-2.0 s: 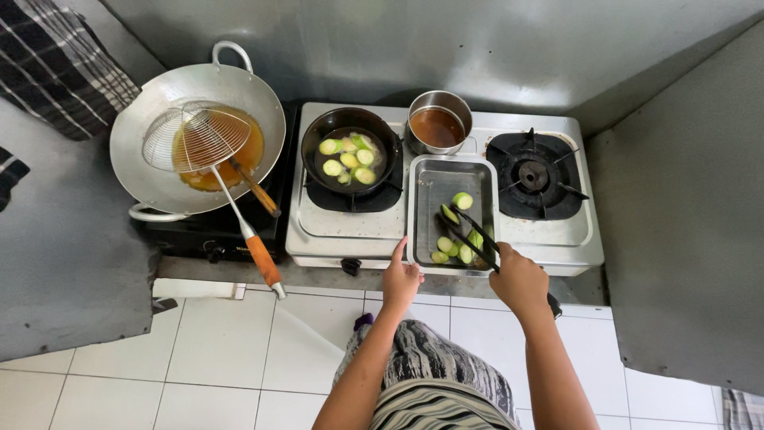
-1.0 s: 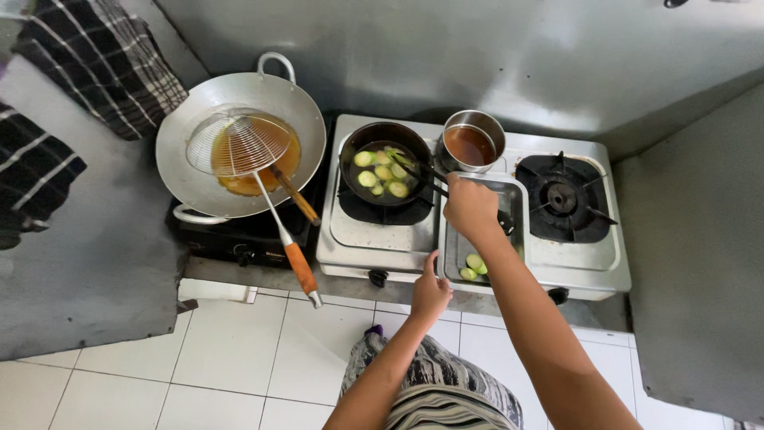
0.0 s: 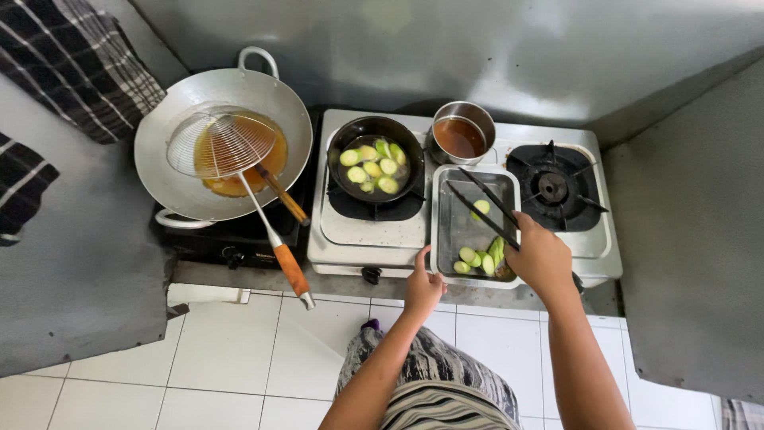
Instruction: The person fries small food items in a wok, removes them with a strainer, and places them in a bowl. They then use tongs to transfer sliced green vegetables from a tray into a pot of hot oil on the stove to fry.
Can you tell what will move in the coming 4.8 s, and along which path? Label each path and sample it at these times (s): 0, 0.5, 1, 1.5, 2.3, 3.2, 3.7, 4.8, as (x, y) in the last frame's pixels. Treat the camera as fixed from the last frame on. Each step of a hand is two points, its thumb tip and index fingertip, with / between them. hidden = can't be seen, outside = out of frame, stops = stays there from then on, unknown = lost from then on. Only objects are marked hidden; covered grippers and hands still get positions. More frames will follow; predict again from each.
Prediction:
black tongs: (506, 227) (523, 251) (524, 253) (526, 254) (522, 246) (439, 197) (480, 210) (539, 284)
green vegetable slice: (480, 209) (480, 209) (480, 209) (475, 212) (468, 197) (389, 168) (396, 173) (396, 173)
right hand: (506, 249)/(516, 214) (520, 281)/(551, 253) (524, 278)/(544, 268) (528, 279)/(544, 262) (525, 269)/(534, 252) (446, 217)/(453, 200) (484, 233)/(495, 215) (558, 312)/(557, 285)

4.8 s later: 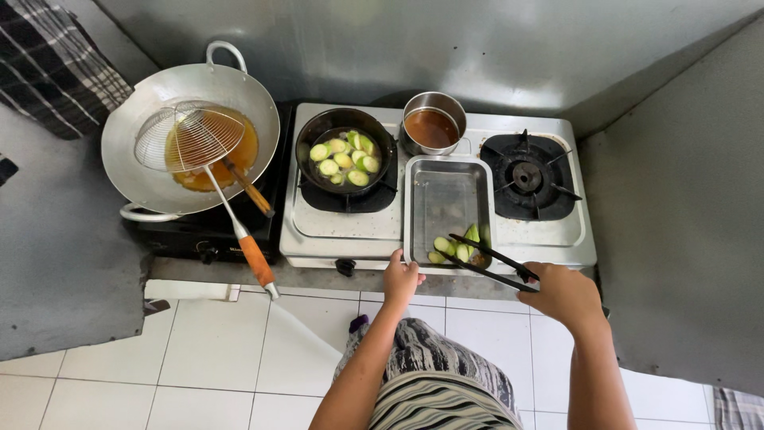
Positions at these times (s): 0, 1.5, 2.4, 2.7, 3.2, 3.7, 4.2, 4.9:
black tongs: (506, 270) (388, 183) (439, 203) (485, 245) (500, 268) (498, 255) (495, 247) (383, 172)
green vegetable slice: (443, 245) (333, 171) (322, 175) stops
green vegetable slice: (436, 257) (436, 257) (436, 257) (436, 257) (436, 257) (436, 245) (434, 230) (330, 149)
right hand: (523, 297)/(524, 270) (405, 202)/(405, 187) (448, 230)/(456, 203) (501, 273)/(504, 251) (529, 287)/(520, 259) (521, 274)/(511, 243) (516, 265)/(508, 237) (398, 192)/(402, 175)

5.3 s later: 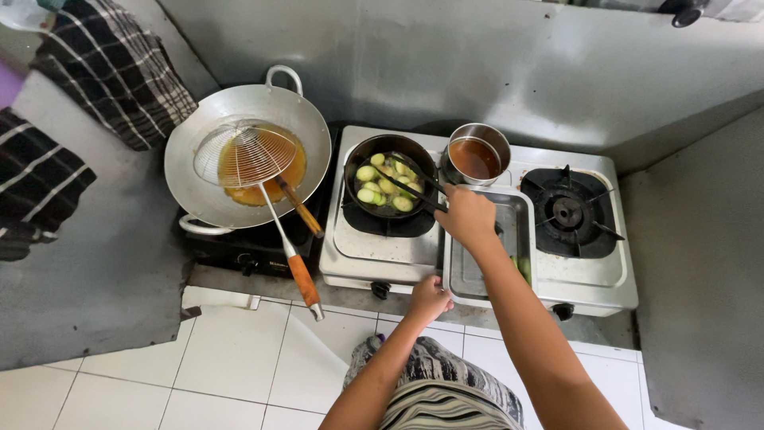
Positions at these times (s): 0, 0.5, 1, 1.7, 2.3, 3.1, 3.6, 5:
black tongs: (427, 191) (515, 243) (570, 298) (561, 296) (519, 239) (434, 217) (507, 243) (542, 273)
rectangular metal tray: (489, 246) (489, 246) (489, 246) (489, 246) (489, 246) (489, 246) (489, 246) (489, 262)
long green vegetable slice: (515, 271) (515, 271) (515, 271) (510, 264) (459, 197) (390, 185) stops
green vegetable slice: (499, 283) (499, 283) (499, 283) (499, 283) (499, 283) (499, 283) (499, 283) (472, 232)
right hand: (440, 214)/(447, 194) (521, 271)/(534, 243) (582, 327)/(587, 309) (579, 323)/(582, 312) (529, 264)/(537, 238) (451, 237)/(451, 223) (519, 271)/(527, 246) (563, 305)/(568, 274)

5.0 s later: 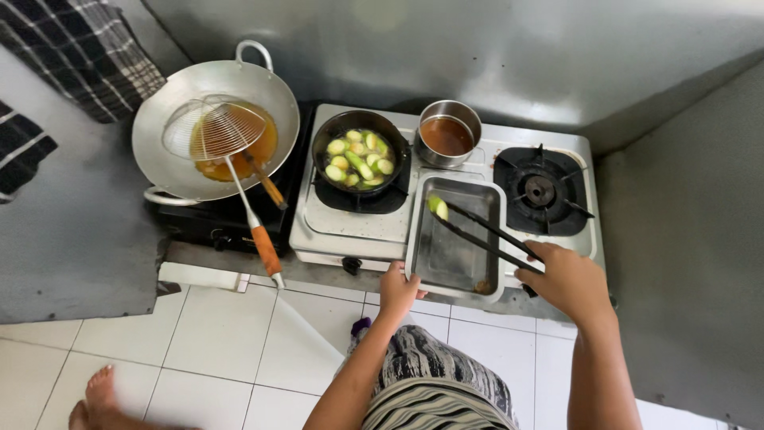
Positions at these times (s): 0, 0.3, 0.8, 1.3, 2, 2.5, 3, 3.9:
black tongs: (501, 245) (447, 208) (399, 184) (385, 187) (383, 180) (388, 180) (457, 206) (483, 196)
rectangular metal tray: (457, 236) (450, 239) (440, 238) (438, 236) (438, 237) (440, 236) (445, 232) (421, 196)
green vegetable slice: (438, 207) (383, 172) (367, 165) (374, 162) (374, 162) (374, 162) (374, 162) hidden
left hand: (416, 274)/(412, 268) (407, 278)/(403, 271) (400, 274)/(398, 267) (398, 273)/(396, 265) (399, 271)/(397, 261) (400, 270)/(398, 261) (401, 269)/(398, 260) (382, 256)/(376, 248)
right hand: (520, 274)/(527, 245) (459, 232)/(467, 203) (416, 208)/(422, 192) (401, 207)/(405, 196) (399, 198)/(403, 187) (402, 197)/(408, 182) (452, 237)/(475, 221) (479, 231)/(504, 210)

